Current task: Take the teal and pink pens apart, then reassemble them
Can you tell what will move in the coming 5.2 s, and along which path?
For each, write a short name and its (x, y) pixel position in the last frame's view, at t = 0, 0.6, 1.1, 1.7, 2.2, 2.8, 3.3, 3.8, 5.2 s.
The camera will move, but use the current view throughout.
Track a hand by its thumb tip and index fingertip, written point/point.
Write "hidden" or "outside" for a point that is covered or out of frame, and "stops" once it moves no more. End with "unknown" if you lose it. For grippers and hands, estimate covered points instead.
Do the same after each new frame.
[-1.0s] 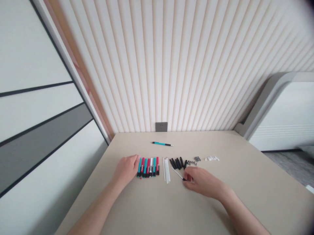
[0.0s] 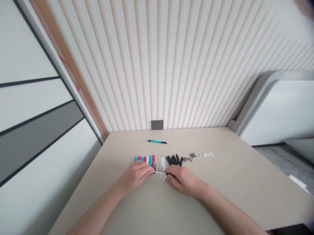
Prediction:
black pen grip: (170, 174) (178, 171) (176, 171) (174, 171) (172, 174) (172, 163) (167, 165) hidden (167, 163)
white ink refill: (160, 172) (151, 156) (161, 163) hidden hidden hidden hidden hidden hidden
left hand: (152, 172)/(154, 174) (146, 164)/(150, 161) (161, 176)/(162, 174) (162, 180)/(163, 177) (163, 177)/(164, 174) (155, 168)/(155, 171) (156, 168)/(155, 171) (157, 169)/(156, 172) (148, 162)/(148, 165)
right hand: (169, 177)/(164, 176) (173, 170)/(170, 171) (172, 171)/(170, 171) (172, 171)/(169, 172) (168, 175)/(166, 175) (171, 166)/(170, 161) (168, 168)/(166, 166) (168, 165)/(167, 167) (199, 152)/(199, 155)

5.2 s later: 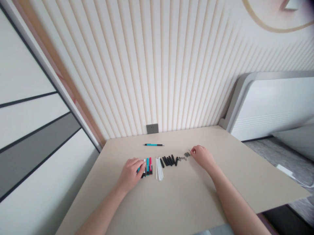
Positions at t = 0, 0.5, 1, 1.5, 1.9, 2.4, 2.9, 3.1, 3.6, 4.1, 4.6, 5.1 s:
teal pen barrel: (152, 145) (152, 145) (152, 145) (153, 147) (153, 162) stops
black pen grip: (159, 145) (159, 145) (159, 145) (160, 146) (162, 161) (163, 164) (164, 163) (164, 163) (164, 162) (164, 162) stops
left hand: (145, 165)/(145, 167) (138, 159)/(141, 158) (143, 152)/(150, 149) (150, 147)/(152, 148) (148, 165)/(151, 163) (145, 169)/(147, 165) stops
right hand: (193, 151)/(193, 154) (191, 151)/(192, 155) (182, 151)/(182, 156) (177, 155)/(176, 157) (169, 162)/(164, 161) (169, 163)/(168, 167) (171, 160)/(170, 166) (171, 159)/(172, 168) (169, 163)/(167, 161) (170, 161)/(168, 163) (172, 157)/(170, 158) (186, 150)/(183, 149)

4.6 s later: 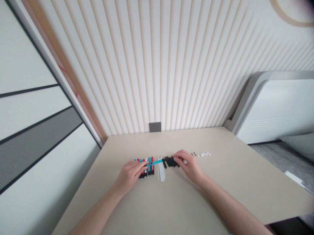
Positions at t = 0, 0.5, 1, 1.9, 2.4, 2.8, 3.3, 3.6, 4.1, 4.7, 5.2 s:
teal pen barrel: (155, 163) (155, 163) (155, 163) (158, 168) (158, 167) (158, 168) (159, 170) (159, 169) (158, 170) (156, 167) (151, 162)
black pen grip: (166, 159) (166, 160) (165, 161) (168, 167) (169, 164) (168, 167) (169, 170) (171, 168) (170, 169) (179, 172) (181, 174)
left hand: (146, 168)/(149, 164) (146, 168)/(149, 164) (146, 169)/(148, 164) (148, 172)/(152, 167) (149, 171)/(152, 167) (149, 172)/(152, 168) (149, 173)/(153, 168) (149, 173)/(153, 168) (149, 173)/(153, 169) (147, 169)/(150, 166) (144, 166)/(147, 164)
right hand: (176, 158)/(173, 158) (190, 151)/(187, 149) (186, 162)/(186, 162) (171, 167)/(166, 167) (170, 166)/(167, 163) (169, 169)/(166, 167) (168, 172)/(164, 170) (168, 171)/(166, 168) (168, 170)/(165, 170) (176, 171)/(173, 172) (180, 173)/(178, 175)

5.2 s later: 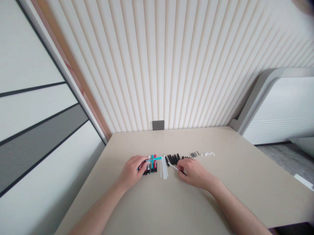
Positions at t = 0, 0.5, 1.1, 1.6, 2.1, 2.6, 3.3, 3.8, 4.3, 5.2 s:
teal pen barrel: (154, 159) (160, 170) (159, 174) (160, 173) (160, 172) (159, 169) (163, 167) (136, 156) (133, 163) (132, 164)
white ink refill: (174, 167) (174, 168) hidden hidden hidden hidden hidden (173, 167) (174, 168) (163, 176)
left hand: (147, 164)/(150, 161) (152, 172)/(155, 170) (154, 176)/(155, 174) (153, 174)/(155, 172) (155, 170)/(156, 164) (153, 166)/(155, 163) (155, 172)/(157, 169) (136, 160)/(139, 154) (132, 167)/(135, 156) (157, 175)/(159, 172)
right hand: (182, 172)/(181, 173) (177, 174)/(177, 169) (169, 176)/(166, 175) (168, 177)/(168, 177) (166, 180)/(169, 181) (168, 177)/(167, 177) (172, 166)/(172, 166) (176, 167)/(176, 169) (178, 170)/(179, 172) (168, 177)/(167, 178)

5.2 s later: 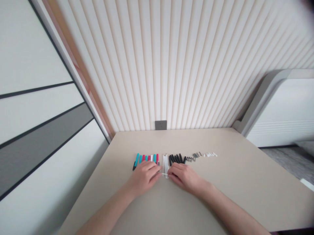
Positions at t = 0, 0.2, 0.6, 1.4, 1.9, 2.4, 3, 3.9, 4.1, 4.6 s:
white ink refill: (165, 174) (164, 174) (160, 160) (163, 161) hidden hidden hidden hidden hidden hidden
left hand: (159, 173)/(162, 171) (161, 174)/(161, 176) (154, 165)/(152, 172) (165, 176)/(162, 174) (167, 177)/(170, 172) (165, 172)/(167, 172) (162, 168)/(164, 171) (166, 173)/(167, 175) stops
right hand: (170, 176)/(169, 177) (170, 176)/(168, 176) (179, 163)/(176, 166) (177, 167)/(174, 168) (172, 168)/(169, 170) (169, 172)/(166, 165) (176, 167)/(173, 165) (173, 173)/(171, 172) (171, 174)/(170, 176) (201, 149)/(200, 152)

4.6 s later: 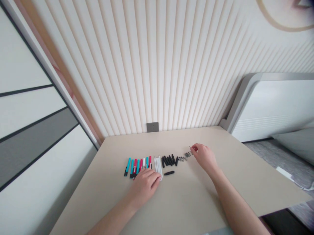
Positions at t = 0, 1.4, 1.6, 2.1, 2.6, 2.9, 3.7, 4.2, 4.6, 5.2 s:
black pen grip: (169, 173) (167, 171) (169, 166) (163, 164) (161, 167) (161, 167) stops
right hand: (192, 149)/(192, 151) (171, 171)/(170, 172) (169, 168)/(167, 166) (161, 165)/(161, 166) (163, 170)/(161, 169) (163, 169)/(161, 168) (165, 168)/(162, 168) (175, 157)/(172, 157) (177, 165)/(175, 162) (179, 164)/(176, 163)

